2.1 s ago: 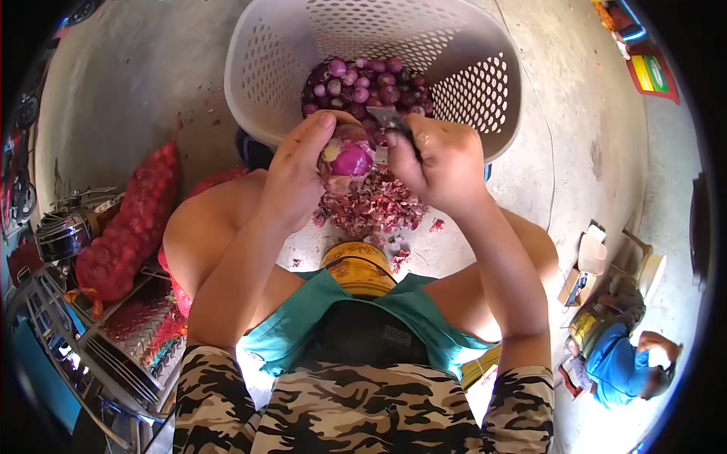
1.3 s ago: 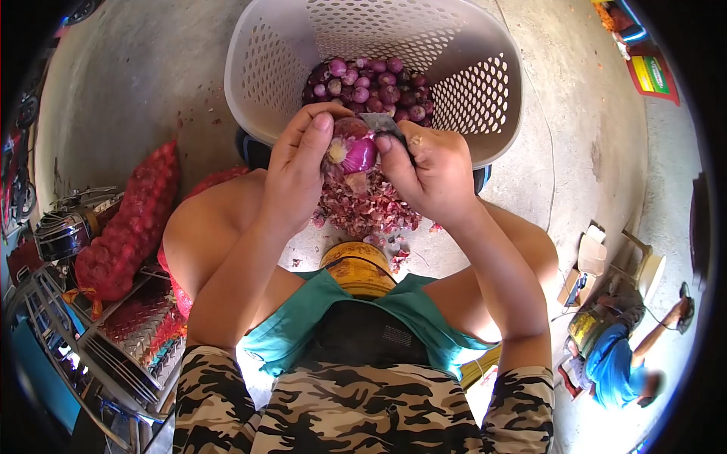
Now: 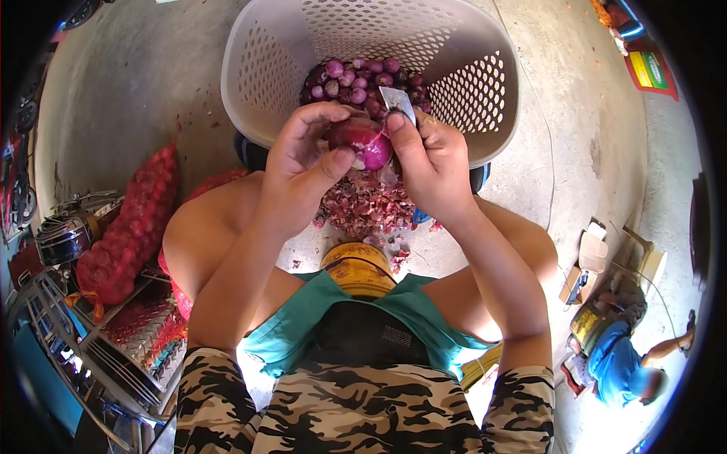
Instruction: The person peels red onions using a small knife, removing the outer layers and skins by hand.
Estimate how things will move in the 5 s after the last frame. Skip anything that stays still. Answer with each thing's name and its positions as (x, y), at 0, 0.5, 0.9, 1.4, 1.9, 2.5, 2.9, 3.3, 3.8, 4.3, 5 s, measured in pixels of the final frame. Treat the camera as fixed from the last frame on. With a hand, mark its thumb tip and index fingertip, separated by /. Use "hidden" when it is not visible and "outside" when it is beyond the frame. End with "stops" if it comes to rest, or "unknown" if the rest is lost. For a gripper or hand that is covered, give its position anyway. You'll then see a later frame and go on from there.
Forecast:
red onion: (361, 143) (346, 131) (322, 119) (345, 141) (349, 138) (347, 135) (346, 134) (345, 136) (349, 132) (326, 121) (331, 125)
small knife with black handle: (402, 110) (405, 110) (373, 191) (388, 134) (381, 163) (387, 145) (368, 164) (394, 126) (389, 126) (371, 160) (373, 178)
left hand: (344, 155)/(343, 113) (307, 135)/(326, 97) (275, 108)/(308, 86) (303, 115)/(344, 105) (313, 119)/(345, 111) (302, 118)/(341, 112) (314, 119)/(336, 120) (316, 124)/(343, 111) (320, 124)/(351, 113) (301, 114)/(322, 104) (312, 119)/(321, 108)
right hand: (385, 123)/(382, 140) (385, 124)/(382, 137) (360, 212)/(381, 188) (367, 160)/(402, 152) (370, 178)/(402, 167) (365, 168)/(399, 151) (364, 174)/(394, 165) (372, 149)/(407, 145) (376, 147)/(409, 148) (365, 177)/(385, 163) (358, 204)/(371, 178)

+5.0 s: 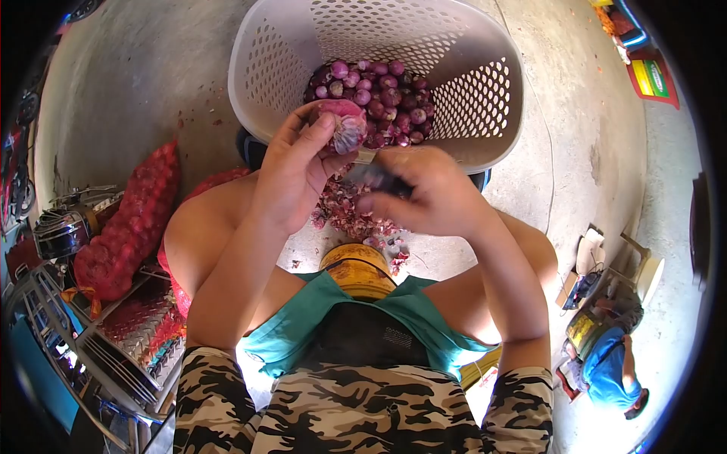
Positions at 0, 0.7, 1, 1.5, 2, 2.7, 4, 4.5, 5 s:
red onion: (342, 125) (357, 135) (341, 123) (356, 134) (358, 130) (356, 133) (354, 141) (331, 120) (330, 119)
small knife with black handle: (382, 179) (391, 139) (379, 163) (397, 135) (379, 162) (386, 150) (392, 147) (383, 142) (367, 143)
left hand: (324, 118)/(332, 107) (337, 133)/(343, 109) (316, 118)/(324, 100) (337, 135)/(341, 107) (328, 128)/(341, 106) (333, 128)/(342, 120) (321, 119)/(356, 117) (316, 116)/(321, 101) (323, 119)/(315, 98)
right hand: (367, 205)/(380, 179) (375, 157)/(401, 157) (367, 181)/(396, 163) (376, 155)/(412, 152) (368, 175)/(402, 162) (372, 164)/(403, 154) (373, 173)/(403, 146) (382, 156)/(396, 147) (375, 159)/(386, 149)

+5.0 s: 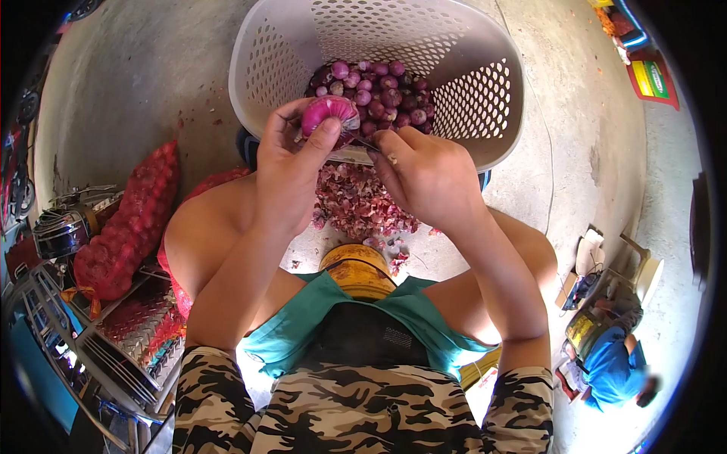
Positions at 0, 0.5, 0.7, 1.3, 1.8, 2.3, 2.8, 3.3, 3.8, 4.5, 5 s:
red onion: (331, 119) (339, 125) (344, 129) (350, 139) (355, 140) (356, 139) (361, 146) (359, 145) stops
small knife with black handle: (368, 144) (369, 147) (370, 150) (374, 166) (376, 171) (417, 163) (415, 163) (394, 168) (409, 166) (398, 158) (434, 141)
left hand: (324, 120)/(315, 99) (311, 115)/(338, 108) (309, 114)/(343, 109) (312, 119)/(359, 122) (322, 119)/(363, 130) (327, 114)/(368, 119) (335, 129)/(370, 129) (339, 128)/(368, 132) (324, 120)/(361, 133) (321, 116)/(361, 124) (323, 117)/(361, 127)
right hand: (376, 159)/(387, 150) (379, 161)/(386, 151) (382, 159)/(388, 147) (380, 170)/(389, 152) (383, 172)/(394, 152) (376, 166)/(386, 119) (379, 177)/(394, 128) (373, 180)/(394, 139) (398, 170)/(389, 145) (387, 169)/(386, 143) (391, 166)/(393, 144)

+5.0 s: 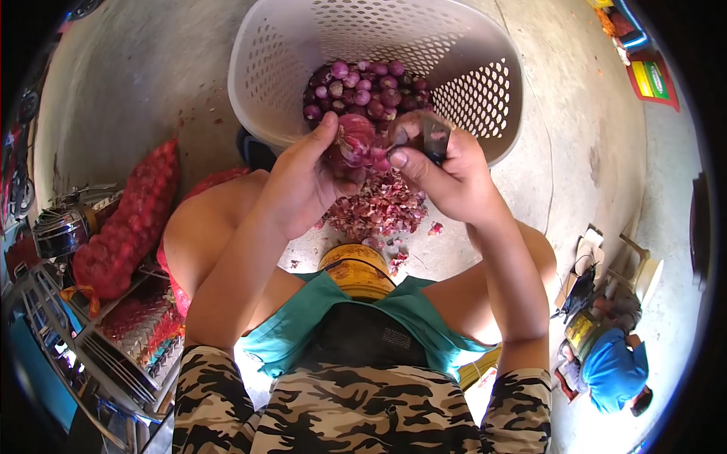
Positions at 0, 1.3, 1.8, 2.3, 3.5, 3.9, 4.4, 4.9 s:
red onion: (353, 141) (340, 118) (343, 121) (352, 144) (357, 77) (386, 82) hidden hidden
small knife with black handle: (433, 138) (387, 182) (386, 169) (405, 132) (379, 185) (371, 172) stops
open red mesh onion sack: (178, 293) (178, 293) (178, 293) (178, 293) (178, 293) (178, 293) (178, 293) (162, 270)
left hand: (322, 115)/(360, 125) (322, 107)/(336, 101) (336, 118)/(335, 100) (351, 143)/(350, 120) (306, 97)/(329, 91) (197, 102)/(224, 77) (187, 292)/(194, 300) (191, 265)/(158, 260)
right hand: (390, 163)/(392, 141) (392, 193)/(383, 181) (388, 193)/(393, 167) (393, 155)/(407, 132) (387, 202)/(389, 182) (394, 187)/(382, 178) (390, 192)/(387, 185) (380, 205)/(381, 194)

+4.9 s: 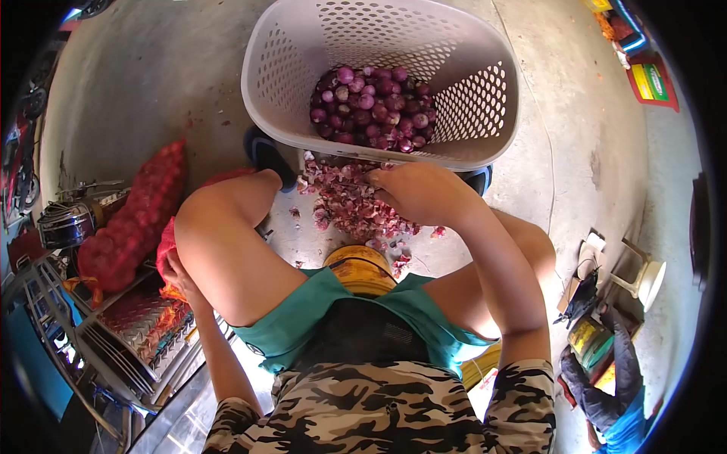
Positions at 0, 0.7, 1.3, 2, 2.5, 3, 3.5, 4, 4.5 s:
small knife with black handle: (375, 169) (373, 166) (371, 165) (372, 165) (369, 164) (364, 164) stops
open red mesh onion sack: (169, 257) (175, 263) (174, 263) (175, 275) (182, 281) (166, 273) (158, 264) (163, 270) (166, 271)
left hand: (197, 259)/(165, 253) (203, 265)/(185, 254) (221, 218)/(211, 206) (218, 220)/(219, 209) (196, 261)/(205, 251) (155, 266)/(168, 257) (133, 262)/(134, 247) (190, 224)/(185, 213) (219, 215)/(210, 200)
right hand: (382, 197)/(383, 187) (387, 192)/(378, 182) (386, 194)/(382, 183) (392, 186)/(385, 180) (380, 195)/(386, 180) (382, 191)/(382, 174) stops

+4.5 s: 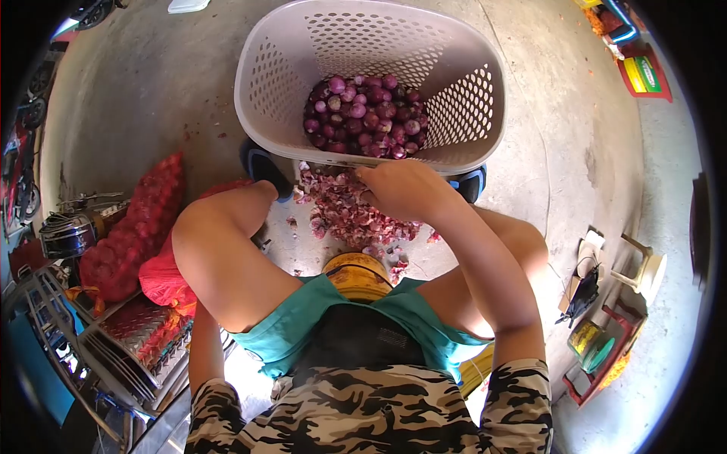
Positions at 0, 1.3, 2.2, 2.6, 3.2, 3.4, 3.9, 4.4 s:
small knife with black handle: (353, 167) (361, 173) (391, 144) (384, 135) (375, 132) (362, 123) (374, 113) (364, 112)
red onion: hidden (206, 254) (364, 154) (357, 148) (355, 138) (353, 126) (357, 120) (351, 117)
left hand: (217, 225)/(207, 211) (206, 273)/(219, 227) (341, 157)/(369, 129) (343, 156)/(364, 120) (346, 153)/(357, 111) (355, 144)/(354, 102) (344, 144)/(343, 97) (351, 143)/(331, 101)
right hand: (370, 195)/(370, 179) (370, 192)/(377, 178) (378, 176)/(392, 150) (364, 160)/(402, 145) (363, 149)/(394, 150) (361, 142)/(387, 155) (365, 133)/(382, 142) (362, 128)/(366, 149)

